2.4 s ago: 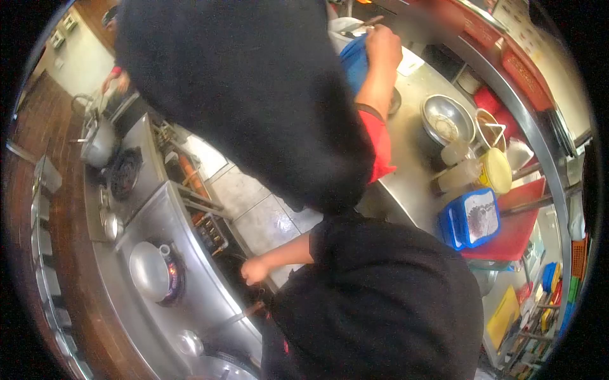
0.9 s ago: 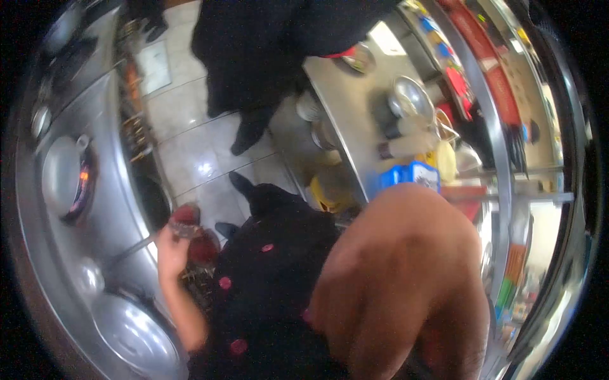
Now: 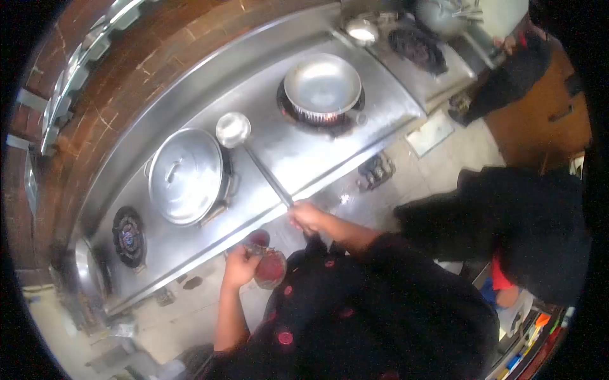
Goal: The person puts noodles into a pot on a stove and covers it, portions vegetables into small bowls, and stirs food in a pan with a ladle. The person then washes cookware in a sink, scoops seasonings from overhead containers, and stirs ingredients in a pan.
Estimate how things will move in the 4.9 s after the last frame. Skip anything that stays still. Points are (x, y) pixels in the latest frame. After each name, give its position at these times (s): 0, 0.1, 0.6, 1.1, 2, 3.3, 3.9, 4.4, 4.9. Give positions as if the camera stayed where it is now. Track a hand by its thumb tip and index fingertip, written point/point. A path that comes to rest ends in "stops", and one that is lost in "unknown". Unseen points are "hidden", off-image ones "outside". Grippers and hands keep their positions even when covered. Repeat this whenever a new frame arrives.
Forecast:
long-handled steel ladle: (256, 161) (255, 153) outside hidden hidden outside outside (377, 68) (382, 64)
plate of red meat: (265, 267) (262, 250) (266, 204) stops
left hand: (258, 256)/(253, 250) (256, 238)/(249, 234) (278, 193)/(265, 180) (272, 198)/(261, 191) (262, 205)/(252, 198) (255, 213)/(244, 213) (261, 205)/(253, 204) stops
right hand: (285, 212)/(287, 217) (301, 203)/(301, 208) (490, 31)/(476, 15) outside unknown

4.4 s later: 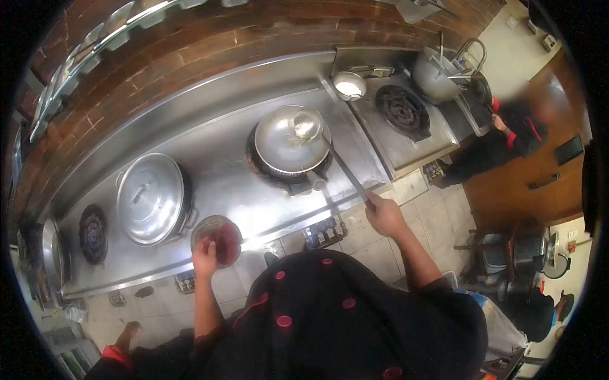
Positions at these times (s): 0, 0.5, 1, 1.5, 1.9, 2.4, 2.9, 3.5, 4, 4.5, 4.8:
long-handled steel ladle: (332, 152) (330, 155) outside (456, 2) (462, 9) (467, 13) (346, 147) (336, 161) (352, 167) (352, 186) (350, 197)
left hand: (212, 243)/(207, 239) (212, 246)/(207, 242) (210, 244)/(207, 240) (204, 266)/(200, 267) (203, 255)/(199, 256) (201, 253)/(198, 251) (206, 246)/(204, 242) (296, 318)/(289, 316) (298, 344)/(290, 342) outside outside
right hand: (369, 208)/(368, 192) (368, 228)/(361, 206) (466, 44)/(460, 37) (464, 34)/(462, 35) (470, 32)/(470, 36) (489, 53)/(484, 53) (391, 206)/(384, 189) (382, 189)/(372, 177) (384, 190)/(373, 176) (378, 196)/(369, 188) (367, 200)/(367, 202)

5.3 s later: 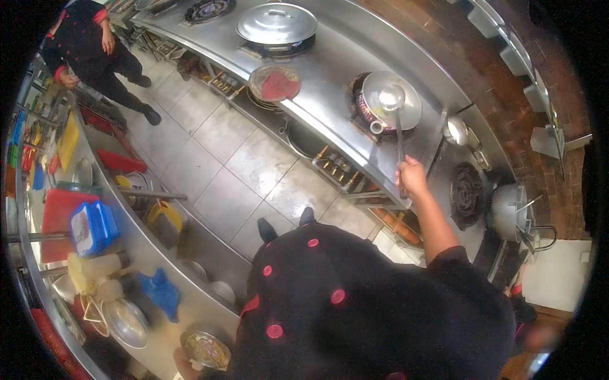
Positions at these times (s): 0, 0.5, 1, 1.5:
long-handled steel ladle: (399, 130) (407, 133) (413, 128) (427, 134)
steel bowl of sliced vegetables: (207, 350) (193, 330) (206, 281) (314, 153)
left hand: (178, 340)/(181, 344) (196, 350)/(190, 346) (169, 289)/(166, 284) (260, 148)/(258, 146)
right hand: (401, 165)/(405, 155) (423, 165)/(424, 156) (428, 169)/(428, 159) (426, 174)/(426, 164)

